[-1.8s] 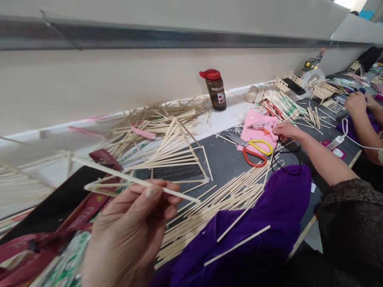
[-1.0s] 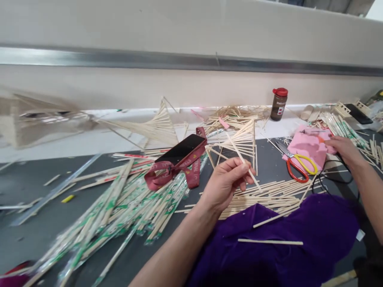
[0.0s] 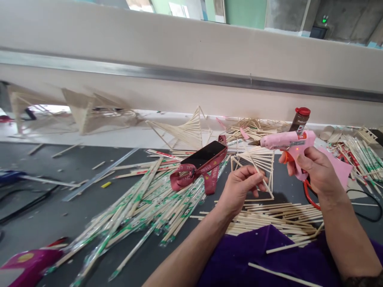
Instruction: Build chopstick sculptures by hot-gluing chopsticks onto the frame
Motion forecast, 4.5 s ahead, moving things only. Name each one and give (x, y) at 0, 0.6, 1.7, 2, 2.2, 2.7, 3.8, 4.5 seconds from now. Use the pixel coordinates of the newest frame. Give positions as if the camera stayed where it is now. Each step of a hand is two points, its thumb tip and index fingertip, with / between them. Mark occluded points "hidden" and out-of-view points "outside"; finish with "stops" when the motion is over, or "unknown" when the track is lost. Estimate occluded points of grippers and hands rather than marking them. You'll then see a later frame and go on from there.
wooden chopstick: (261, 174) (261, 174) (262, 175) (262, 175) (262, 175) (262, 175) (264, 176) (205, 150)
left hand: (266, 175)/(260, 179) (267, 177)/(262, 180) (270, 178)/(265, 181) (270, 178)/(265, 181) (269, 178)/(265, 181) (270, 178)/(265, 181) (270, 180)/(265, 182) (221, 155)/(219, 159)

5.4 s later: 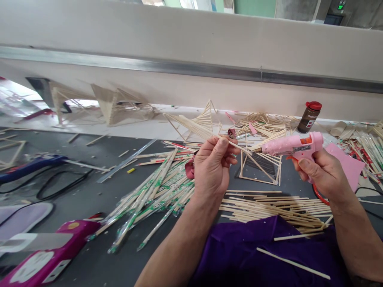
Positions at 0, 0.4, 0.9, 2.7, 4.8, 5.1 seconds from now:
pink hot glue gun: (297, 147) (296, 147) (295, 147) (356, 175) (325, 153) (325, 153)
wooden chopstick: (215, 136) (214, 135) (214, 135) (264, 156) (256, 156) (256, 156)
left hand: (228, 137)/(226, 143) (228, 137)/(226, 143) (227, 135)/(225, 141) (274, 159)/(267, 161) (242, 154)/(237, 150) (243, 153)/(238, 150)
right hand: (299, 160)/(298, 165) (299, 160)/(297, 164) (297, 160)/(295, 163) (363, 178)/(373, 185) (264, 156)/(261, 161) (263, 159)/(261, 163)

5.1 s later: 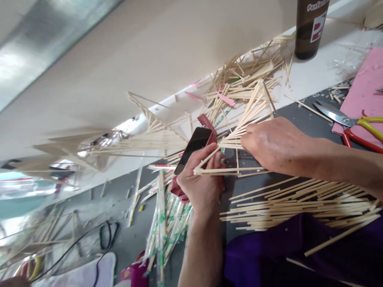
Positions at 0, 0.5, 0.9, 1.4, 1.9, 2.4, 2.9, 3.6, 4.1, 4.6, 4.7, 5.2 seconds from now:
right hand: (253, 150)/(254, 156) (253, 150)/(250, 154) (252, 151)/(249, 156) (250, 153)/(248, 158) (248, 154)/(249, 158) (249, 154)/(249, 156) (249, 151)/(249, 153) (288, 136)/(287, 141) (283, 154)/(284, 155) stops

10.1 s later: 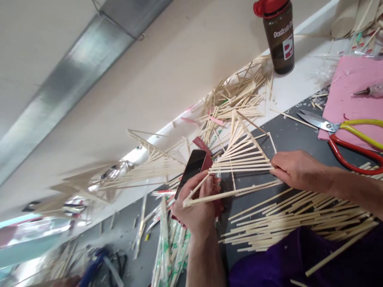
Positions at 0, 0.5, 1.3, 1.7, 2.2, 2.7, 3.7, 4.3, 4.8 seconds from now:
left hand: (211, 175)/(205, 173) (211, 173)/(207, 170) (213, 171)/(208, 169) stops
right hand: (271, 170)/(277, 173) (271, 167)/(278, 173) (272, 168)/(277, 172) (272, 167)/(280, 171) (279, 169)/(279, 172) (273, 167)/(281, 174) (272, 166)/(283, 172) (281, 168)/(279, 173) (281, 173)/(284, 179)

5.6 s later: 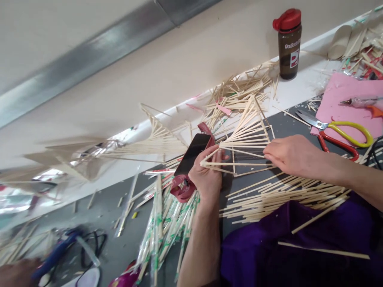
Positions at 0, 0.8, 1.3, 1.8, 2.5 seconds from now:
right hand: (271, 156)/(273, 163) (261, 165)/(256, 167) (260, 167)/(255, 170) (258, 171)/(257, 172) (259, 154)/(252, 156)

